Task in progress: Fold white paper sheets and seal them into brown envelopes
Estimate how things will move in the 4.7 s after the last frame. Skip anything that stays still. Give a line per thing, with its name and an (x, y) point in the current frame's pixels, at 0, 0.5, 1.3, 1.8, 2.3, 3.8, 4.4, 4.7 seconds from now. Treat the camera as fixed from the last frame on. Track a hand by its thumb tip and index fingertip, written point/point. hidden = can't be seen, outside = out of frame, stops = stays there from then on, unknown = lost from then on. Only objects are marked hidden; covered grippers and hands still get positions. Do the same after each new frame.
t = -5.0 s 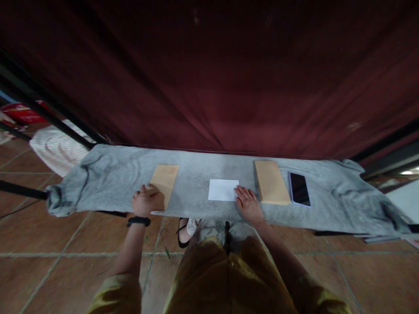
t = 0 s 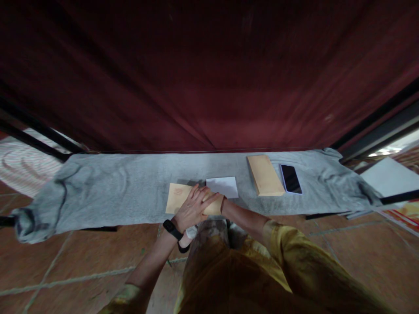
brown envelope: (194, 201) (191, 201) (185, 194) (182, 193) stops
left hand: (208, 214)/(217, 195) (200, 211)/(206, 189) (190, 206)/(194, 178) (188, 205)/(191, 177) (188, 207)/(193, 181) (230, 215)/(221, 199) stops

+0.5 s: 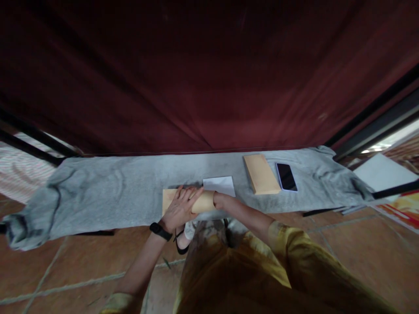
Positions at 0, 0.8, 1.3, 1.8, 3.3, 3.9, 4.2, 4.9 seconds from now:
brown envelope: (189, 201) (182, 194) (180, 194) stops
left hand: (197, 211)/(203, 189) (188, 206)/(192, 178) (186, 206)/(189, 178) (186, 208)/(190, 181) (228, 214)/(219, 198) stops

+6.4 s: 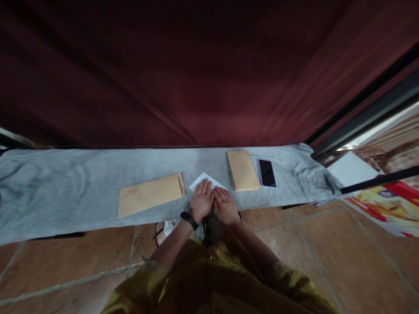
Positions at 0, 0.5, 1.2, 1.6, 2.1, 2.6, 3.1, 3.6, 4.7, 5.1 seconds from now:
left hand: (211, 195)/(211, 183) (212, 187)/(208, 176) (214, 188)/(214, 178) (213, 187)/(211, 176) (210, 187)/(206, 176) (213, 201)/(209, 188) (212, 204)/(208, 189) (213, 204)/(212, 192) (213, 206)/(211, 192) (212, 193)/(208, 178)
right hand: (216, 202)/(212, 192) (211, 206)/(212, 192) (213, 207)/(212, 196) (218, 215)/(215, 202) (222, 207)/(219, 197) (221, 186)/(220, 180) (216, 180)/(211, 179) (213, 179)/(209, 172) (218, 184)/(215, 184) (214, 181)/(210, 180)

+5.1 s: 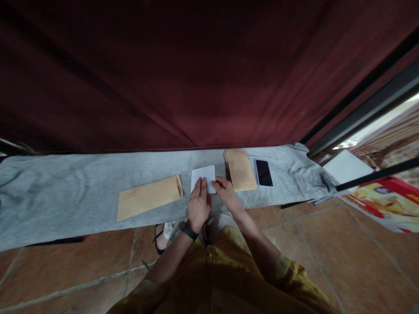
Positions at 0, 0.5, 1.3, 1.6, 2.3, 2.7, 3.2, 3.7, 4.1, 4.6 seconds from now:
folded white paper: (203, 180) (204, 184) (205, 188) stops
left hand: (210, 194)/(205, 179) (196, 187)/(198, 182) (205, 197)/(204, 187) (208, 196)/(200, 185) (208, 196)/(200, 184) (207, 200)/(207, 188) (207, 201)/(206, 189) (197, 203)/(192, 185) (168, 204)/(163, 180) (166, 204)/(166, 178)
right hand: (211, 182)/(207, 181) (218, 187)/(220, 181) (218, 189)/(215, 189) (221, 189)/(220, 181) (216, 197)/(212, 187) (218, 197)/(215, 187) (214, 198)/(210, 190) (214, 193)/(219, 182) stops

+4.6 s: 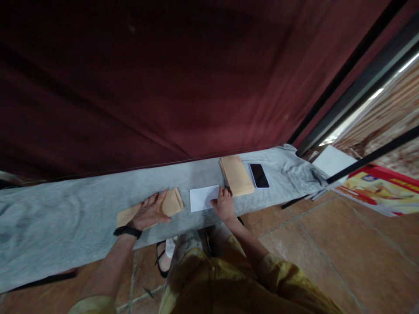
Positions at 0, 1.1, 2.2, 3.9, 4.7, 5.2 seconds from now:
brown envelope: (151, 211) (162, 209) (169, 208) (181, 221) (158, 220) (160, 221)
left hand: (167, 219)/(164, 192) (173, 215)/(165, 187) (183, 216)/(171, 190) (191, 227)/(199, 207) (168, 225)/(170, 200) (171, 226)/(173, 199)

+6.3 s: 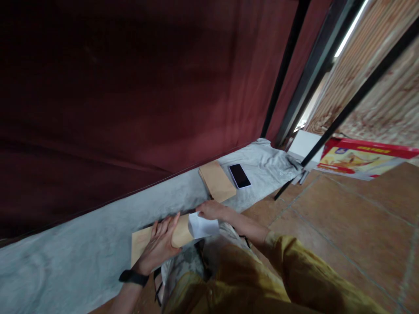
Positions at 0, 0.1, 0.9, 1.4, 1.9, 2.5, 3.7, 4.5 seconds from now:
brown envelope: (164, 239) (163, 238) (163, 239) (168, 237) (169, 237) (169, 238) (167, 232) (171, 218)
folded white paper: (203, 225) (202, 224) (193, 224) (194, 221) (196, 221) hidden hidden hidden
left hand: (176, 244)/(178, 214) (177, 243)/(179, 214) (179, 245)/(177, 213) (181, 247)/(181, 214) (182, 247)/(183, 216) (184, 244)/(190, 225) (174, 238)/(190, 220) (168, 237)/(176, 217)
right hand: (199, 215)/(197, 215) (197, 215)/(194, 213) (204, 220)/(202, 224) (196, 227)/(192, 230) (197, 226)/(193, 228) (196, 225)/(196, 226) (197, 218)/(198, 221) (192, 224)/(192, 226)

